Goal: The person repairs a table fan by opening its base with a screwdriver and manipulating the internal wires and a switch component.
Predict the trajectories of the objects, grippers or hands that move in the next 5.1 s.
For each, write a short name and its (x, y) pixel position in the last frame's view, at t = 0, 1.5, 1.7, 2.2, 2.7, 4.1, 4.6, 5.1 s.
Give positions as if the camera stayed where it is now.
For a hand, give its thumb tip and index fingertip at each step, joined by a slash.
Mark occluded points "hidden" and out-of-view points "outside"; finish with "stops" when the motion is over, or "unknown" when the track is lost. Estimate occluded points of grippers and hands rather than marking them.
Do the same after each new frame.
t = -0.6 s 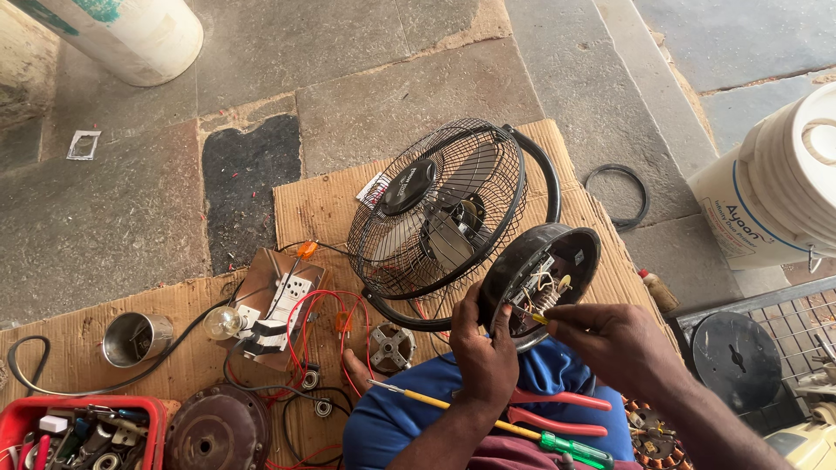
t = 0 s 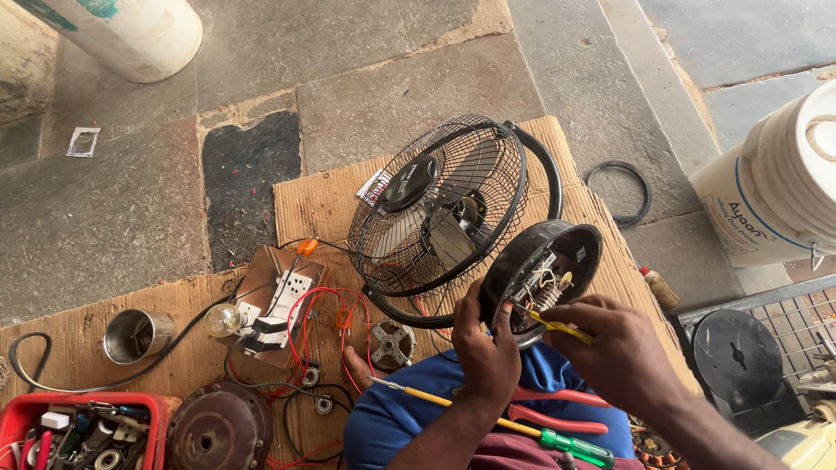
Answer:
yellow-handled screwdriver: (554, 325) (538, 312) (553, 325) (552, 328) (537, 320) (530, 424) hidden hidden
black table fan: (468, 226) (470, 226) (470, 226) (471, 233) (468, 223) (443, 223) stops
left hand: (507, 303)/(487, 278) (508, 303)/(491, 279) (508, 303)/(491, 278) (507, 305)/(492, 283) (508, 305)/(492, 284) (488, 355)/(467, 309) (402, 416)/(397, 408) (389, 390)/(405, 394)
right hand: (546, 335)/(542, 311) (556, 320)/(570, 335) (533, 337)/(533, 304) (542, 336)/(535, 309) (544, 332)/(544, 321) (541, 440)/(529, 420) (564, 356)/(563, 349) (419, 370)/(423, 364)

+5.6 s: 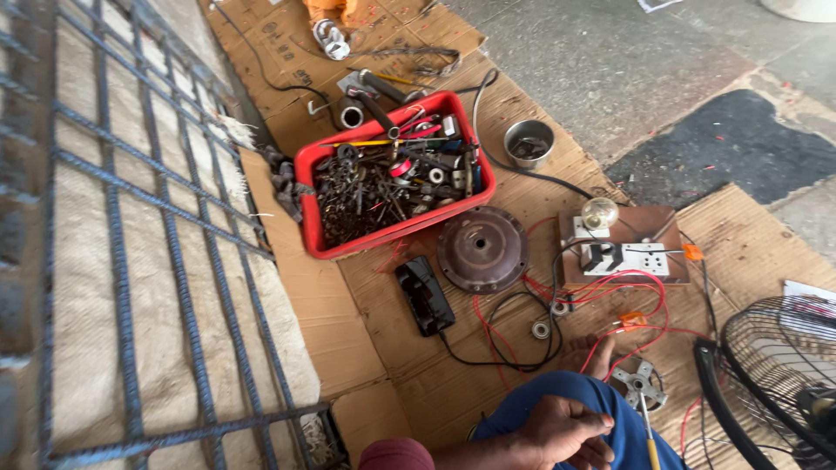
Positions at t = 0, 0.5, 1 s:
left hand: (610, 420)/(607, 436) (606, 422)/(607, 441) (621, 439)/(618, 450)
right hand: (618, 416)/(618, 416) outside outside

